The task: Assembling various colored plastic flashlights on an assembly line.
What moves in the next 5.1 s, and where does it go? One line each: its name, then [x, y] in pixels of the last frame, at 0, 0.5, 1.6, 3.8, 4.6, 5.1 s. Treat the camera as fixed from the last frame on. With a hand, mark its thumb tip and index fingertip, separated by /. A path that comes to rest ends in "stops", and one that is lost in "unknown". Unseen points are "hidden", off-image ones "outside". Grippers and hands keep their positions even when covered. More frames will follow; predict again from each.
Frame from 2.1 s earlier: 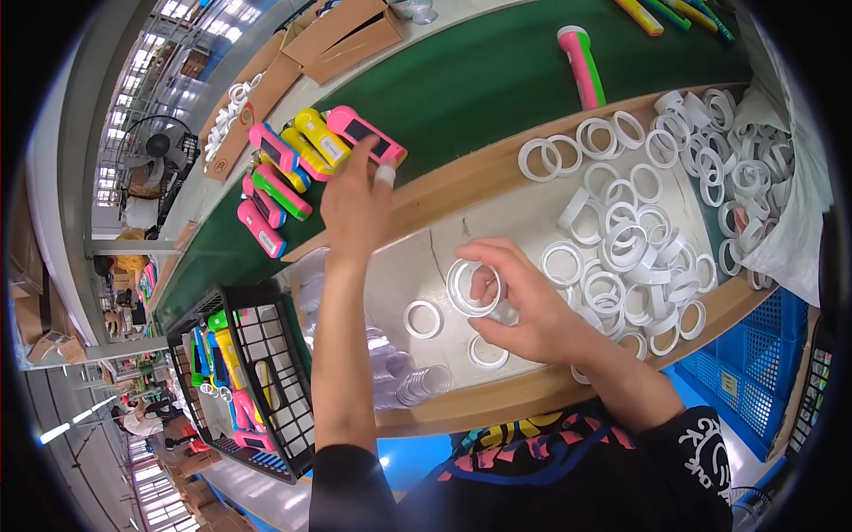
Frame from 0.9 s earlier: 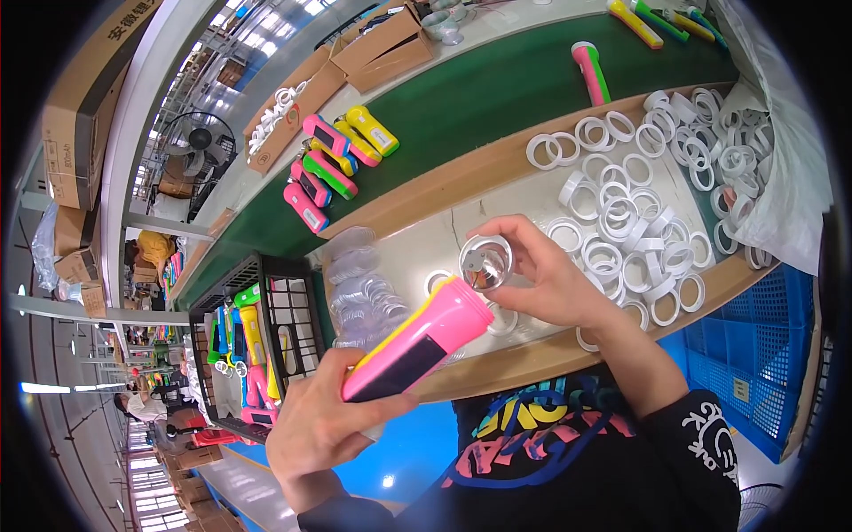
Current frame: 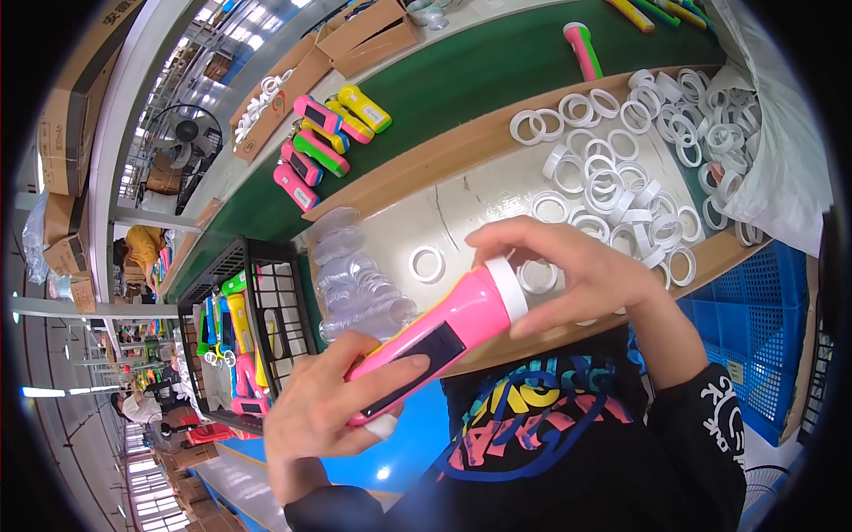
pink and yellow flashlight: [429, 343] [465, 291] [487, 276] [511, 313] [477, 244] [519, 60]
white plastic ring: [507, 289] hidden hidden [530, 266] [494, 194] [520, 31]
left hand: [395, 407]/[422, 358] [437, 369]/[467, 317] [462, 326]/[471, 264] [531, 360]/[515, 316] [491, 277]/[466, 238] [405, 270]/[402, 250]
right hand: [512, 320]/[471, 248] [510, 263]/[477, 243] [507, 200]/[490, 224] [523, 270]/[522, 261] [532, 231]/[538, 206] [497, 304]/[488, 294]

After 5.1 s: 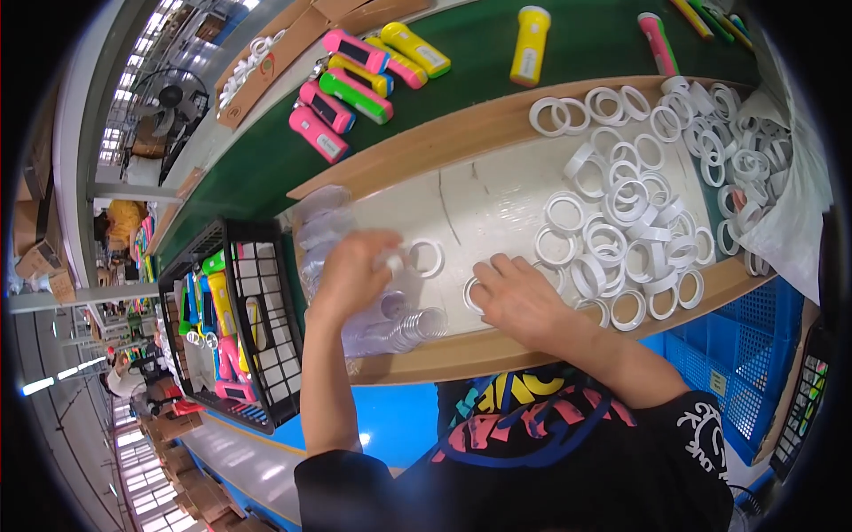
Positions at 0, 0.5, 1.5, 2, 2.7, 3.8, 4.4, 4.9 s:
pink and yellow flashlight: [397, 63] [397, 63] [397, 63] [316, 80] [358, 226] [278, 278] [541, 348] [527, 309]
white plastic ring: [479, 295] [470, 283] [487, 223] [499, 206] [505, 190] [499, 192] [507, 193] [494, 207]
green and yellow flashlight: [415, 49] [415, 49] [427, 41] [336, 90] [446, 168] [414, 247] stops
clear plastic lens: hidden [396, 292] [487, 224] [498, 206] [505, 190] [499, 192] [507, 193] [494, 207]
left hand: [399, 259]/[397, 236] [375, 292]/[376, 279] [456, 59]/[436, 43] [343, 131]/[340, 95] [367, 241]/[340, 187] [286, 230]/[283, 187] [343, 311]/[350, 255] [375, 348]/[411, 315]
right hand: [497, 304]/[488, 292] [484, 308]/[460, 259] [494, 260]/[482, 196] [495, 243]/[491, 173] [500, 223]/[505, 152] [491, 227]/[500, 159] [497, 224]/[511, 150] [488, 244]/[488, 167]

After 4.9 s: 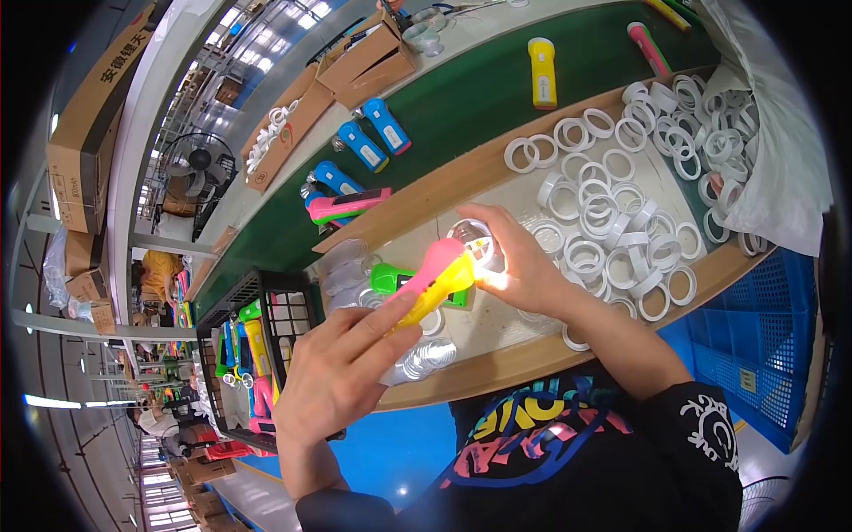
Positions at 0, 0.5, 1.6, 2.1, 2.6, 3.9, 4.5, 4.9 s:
pink and yellow flashlight: [423, 289] [391, 313] [471, 368] [488, 312] [483, 406] [540, 369] [530, 346] [527, 315]
white plastic ring: [473, 243] [468, 260] hidden [516, 254] hidden [529, 325] [529, 298] [528, 270]
left hand: [379, 362]/[402, 331] [356, 369]/[374, 328] [447, 385]/[447, 336] [461, 347]/[479, 310] [475, 437]/[489, 372] [560, 443]/[574, 401] [545, 414]/[551, 372] [549, 374]/[540, 341]
right hand: [473, 275]/[462, 211] [473, 283]/[456, 249] [506, 288]/[470, 299] [522, 238]/[485, 235] [561, 379]/[504, 340] [578, 316]/[544, 290] [568, 302]/[548, 275] [534, 276]/[525, 250]

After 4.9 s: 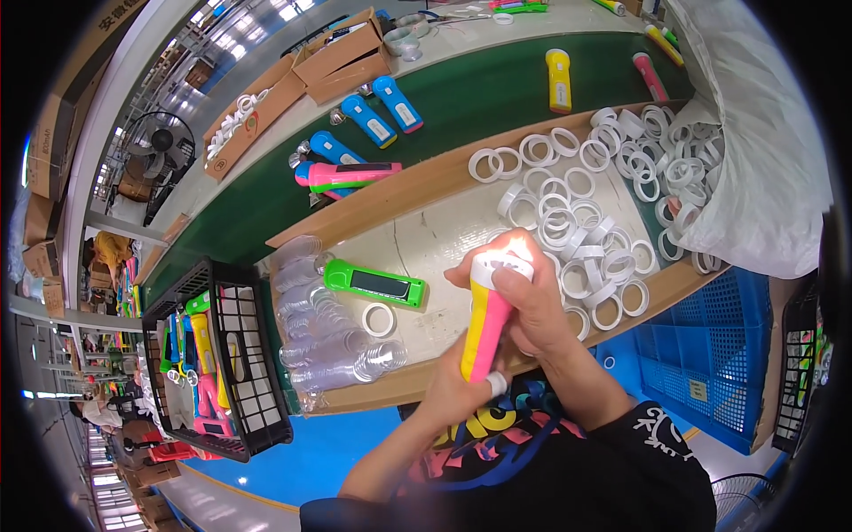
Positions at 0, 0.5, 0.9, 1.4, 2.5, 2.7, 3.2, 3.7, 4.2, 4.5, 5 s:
pink and yellow flashlight: [489, 317] [485, 328] [474, 336] [454, 270] [479, 93] stops
white plastic ring: [501, 267] [514, 293] [478, 279] [477, 216] [480, 67] stops
green and yellow flashlight: [374, 283] [374, 283] [374, 283] [374, 283] [374, 283] [374, 283] [374, 283] [415, 250] [432, 258] stops
white plastic ring: hidden hidden hidden hidden hidden [497, 275] [436, 283] [417, 262] [417, 254] [407, 254] [445, 222]
blue and yellow flashlight: [369, 120] [369, 120] [369, 120] [369, 120] [369, 120] [369, 120] [369, 120] [369, 120] [369, 120] [369, 120] [417, 89]
clear plastic lens: hidden hidden hidden hidden hidden hidden hidden hidden [307, 246] [349, 238] [445, 222]
left hand: [505, 378]/[496, 346] [490, 377]/[482, 345] [483, 386]/[496, 353] [445, 307]/[450, 278] [449, 130]/[443, 97] [378, 289]/[387, 278] [340, 302]/[344, 273] [378, 263]/[384, 225] [300, 245]/[299, 237] [336, 226]/[335, 224] [431, 103]/[421, 88]
right hand: [499, 277]/[489, 253] [501, 295]/[501, 276] [516, 254]/[482, 255] [515, 241]/[511, 229] [480, 325]/[483, 303] [494, 319]/[491, 308] [439, 308]/[444, 288] [420, 291]/[414, 248] [417, 280]/[413, 236] [412, 281]/[410, 223] [439, 258]/[448, 194]

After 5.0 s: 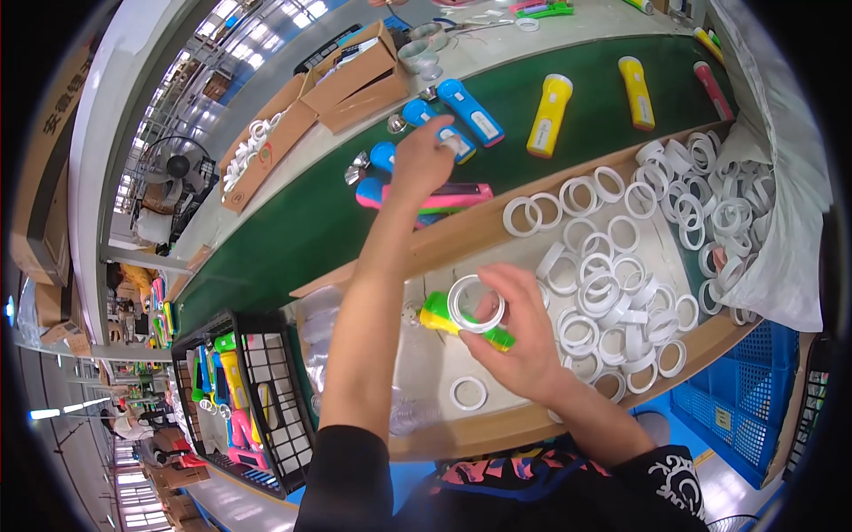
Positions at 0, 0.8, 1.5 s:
blue and pink flashlight: [471, 112] [337, 142] [367, 378]
blue and yellow flashlight: [439, 130] [319, 140] [342, 308]
left hand: [456, 138]/[444, 120] [358, 189]/[341, 137] [362, 432]/[342, 359]
right hand: [470, 336]/[480, 275] [478, 322]/[497, 266] [459, 335]/[472, 272]

